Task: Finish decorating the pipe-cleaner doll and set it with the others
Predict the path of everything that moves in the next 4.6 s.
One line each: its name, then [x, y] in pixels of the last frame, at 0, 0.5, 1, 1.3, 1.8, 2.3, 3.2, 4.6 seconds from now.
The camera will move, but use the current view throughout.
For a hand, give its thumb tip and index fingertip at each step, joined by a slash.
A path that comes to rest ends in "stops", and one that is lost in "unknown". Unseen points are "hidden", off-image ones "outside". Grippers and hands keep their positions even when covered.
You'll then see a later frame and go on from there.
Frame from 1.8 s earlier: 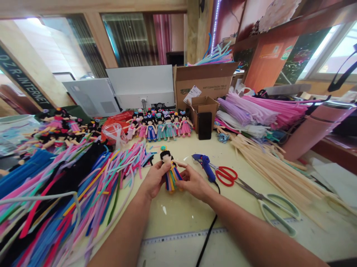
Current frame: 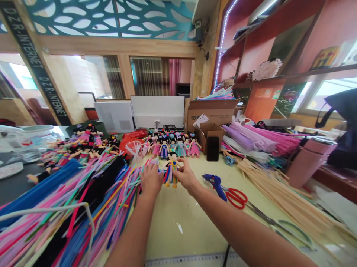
pipe-cleaner doll with rainbow skirt: [172, 170] [188, 145] [195, 144] [193, 145] [189, 145] [187, 146] [190, 138] [186, 144]
left hand: [161, 173]/[160, 166] [154, 184]/[156, 179] [161, 180]/[163, 175] [161, 180]/[163, 177] [161, 179]/[162, 177] [160, 179]/[162, 177] [179, 153]/[179, 152] unknown
right hand: [172, 171]/[176, 163] [188, 150]/[191, 142] [196, 142]/[198, 140] [194, 145]/[196, 143] [189, 145]/[192, 143] [187, 147]/[190, 145] [193, 140]/[194, 135] [188, 145]/[188, 141]

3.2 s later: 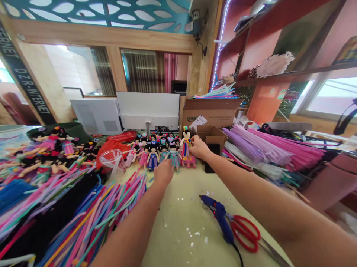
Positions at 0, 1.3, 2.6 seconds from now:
pipe-cleaner doll with rainbow skirt: [186, 146] [180, 153] [172, 155]
right hand: [189, 149]/[190, 142] [183, 156]/[183, 150] [189, 173]/[183, 171]

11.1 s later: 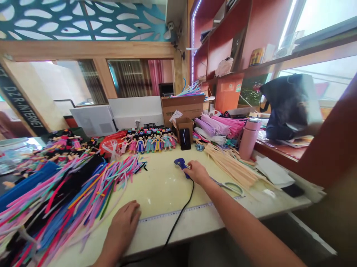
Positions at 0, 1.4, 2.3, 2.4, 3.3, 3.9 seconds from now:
blue hot glue gun: [182, 165] [190, 164] stops
light blue printed wrapper: [200, 147] [200, 147] [188, 134] [175, 148] [155, 201] [162, 188]
right hand: [185, 169]/[188, 167] [204, 156]/[205, 152] [189, 134]/[189, 132] [176, 148]/[175, 142] [170, 203]/[164, 198] [170, 187]/[174, 186]

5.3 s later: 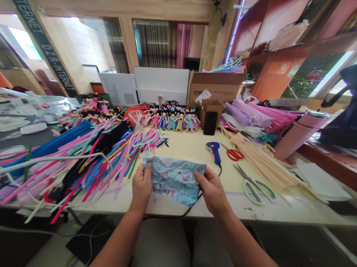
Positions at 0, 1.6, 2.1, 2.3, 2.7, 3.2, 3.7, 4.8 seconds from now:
light blue printed wrapper: [174, 179] [199, 172] [172, 185] [171, 178] [173, 173] [175, 175] [181, 179] [182, 189]
right hand: [193, 173]/[191, 172] [203, 166]/[200, 166] [180, 180]/[179, 170] [176, 172]/[173, 176] [178, 176]/[183, 153] [184, 182]/[184, 184] [189, 177]/[184, 177] [193, 175]/[189, 184]

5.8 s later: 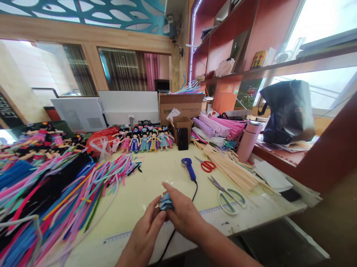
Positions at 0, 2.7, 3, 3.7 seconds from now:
left hand: [163, 210]/[162, 198] [170, 148]/[172, 148] unknown
right hand: [165, 211]/[161, 183] [189, 137]/[187, 136] [186, 140]/[185, 134] [187, 143]/[183, 137]

